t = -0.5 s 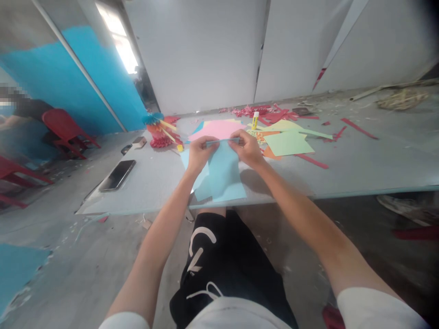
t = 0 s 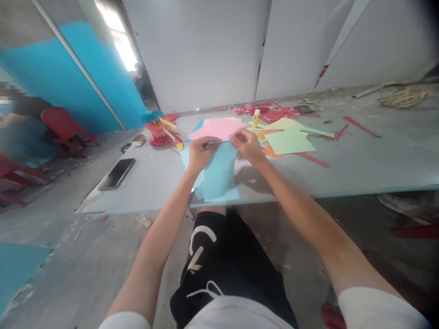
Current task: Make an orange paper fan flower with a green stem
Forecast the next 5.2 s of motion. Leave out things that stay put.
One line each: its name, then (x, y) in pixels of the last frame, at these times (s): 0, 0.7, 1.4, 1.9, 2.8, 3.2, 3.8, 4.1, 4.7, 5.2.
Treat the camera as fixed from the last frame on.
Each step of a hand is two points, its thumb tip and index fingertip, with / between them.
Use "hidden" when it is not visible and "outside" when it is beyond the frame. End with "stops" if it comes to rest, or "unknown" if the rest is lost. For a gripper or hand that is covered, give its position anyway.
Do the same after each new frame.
right hand: (228, 137)/(233, 141) (226, 141)/(230, 141) (227, 140)/(228, 140) (227, 140)/(230, 138) (226, 140)/(229, 139) (227, 141)/(228, 139) (228, 141)/(228, 143) (226, 142)/(223, 146) (231, 138)/(228, 142) (232, 138)/(229, 141)

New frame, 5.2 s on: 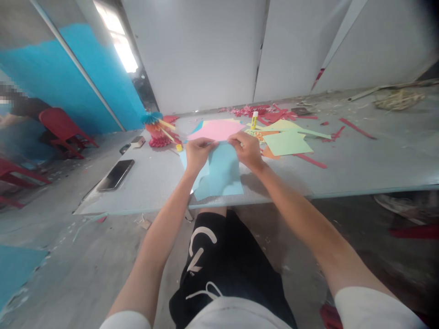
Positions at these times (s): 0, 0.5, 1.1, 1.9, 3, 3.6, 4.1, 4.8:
left hand: (218, 142)/(215, 143) (213, 139)/(211, 150) (215, 143)/(216, 138) (215, 141)/(214, 135) stops
right hand: (230, 139)/(227, 143) (229, 141)/(227, 144) (229, 139)/(227, 140) (230, 139)/(229, 140) (228, 140)/(228, 134) (228, 140)/(228, 136) (228, 141)/(228, 136) (227, 144)/(229, 140)

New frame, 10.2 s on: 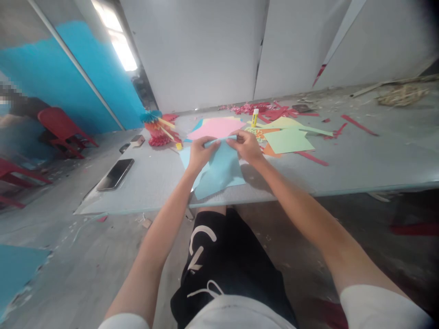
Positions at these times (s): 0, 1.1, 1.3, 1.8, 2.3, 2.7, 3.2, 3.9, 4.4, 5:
left hand: (219, 141)/(219, 142) (220, 143)/(220, 143) (220, 143)/(220, 143) (220, 143)/(221, 144) (221, 143)/(222, 145) (221, 144)/(222, 145) (219, 144)/(221, 144) (216, 141)/(216, 144) (214, 139)/(209, 149) (213, 140)/(211, 149)

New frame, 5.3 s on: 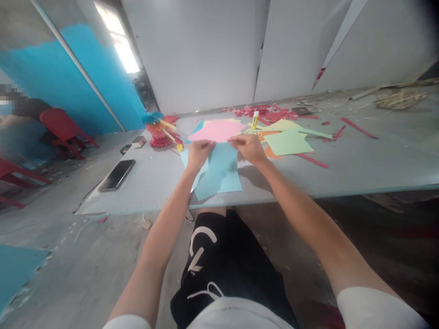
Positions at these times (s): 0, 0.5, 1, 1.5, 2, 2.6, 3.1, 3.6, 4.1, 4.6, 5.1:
left hand: (215, 142)/(214, 149) (221, 146)/(220, 148) (219, 145)/(218, 147) (215, 141)/(217, 142) (214, 141)/(214, 144) (216, 141)/(214, 144) (220, 146)/(217, 146) (219, 148)/(219, 144) (216, 147)/(220, 143) (223, 148)/(222, 139) (222, 144)/(221, 142)
right hand: (231, 143)/(227, 141) (225, 147)/(224, 149) (227, 144)/(224, 146) (231, 141)/(227, 141) (231, 142)/(229, 142) (231, 140)/(230, 143) (230, 141)/(230, 141) (230, 139)/(230, 144) (227, 146)/(226, 144) stops

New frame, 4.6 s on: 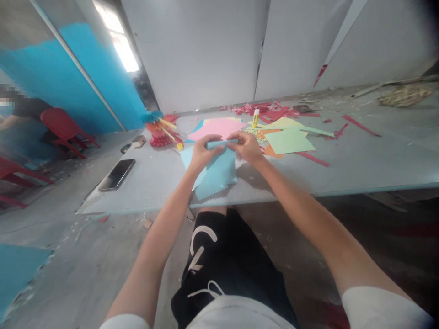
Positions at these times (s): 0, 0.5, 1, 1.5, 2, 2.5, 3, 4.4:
left hand: (223, 147)/(222, 138) (222, 143)/(222, 141) (221, 141)/(220, 140) (223, 144)/(220, 141) (223, 142)/(219, 141) (222, 146)/(218, 141) (218, 146)/(216, 137) (213, 144)/(213, 137)

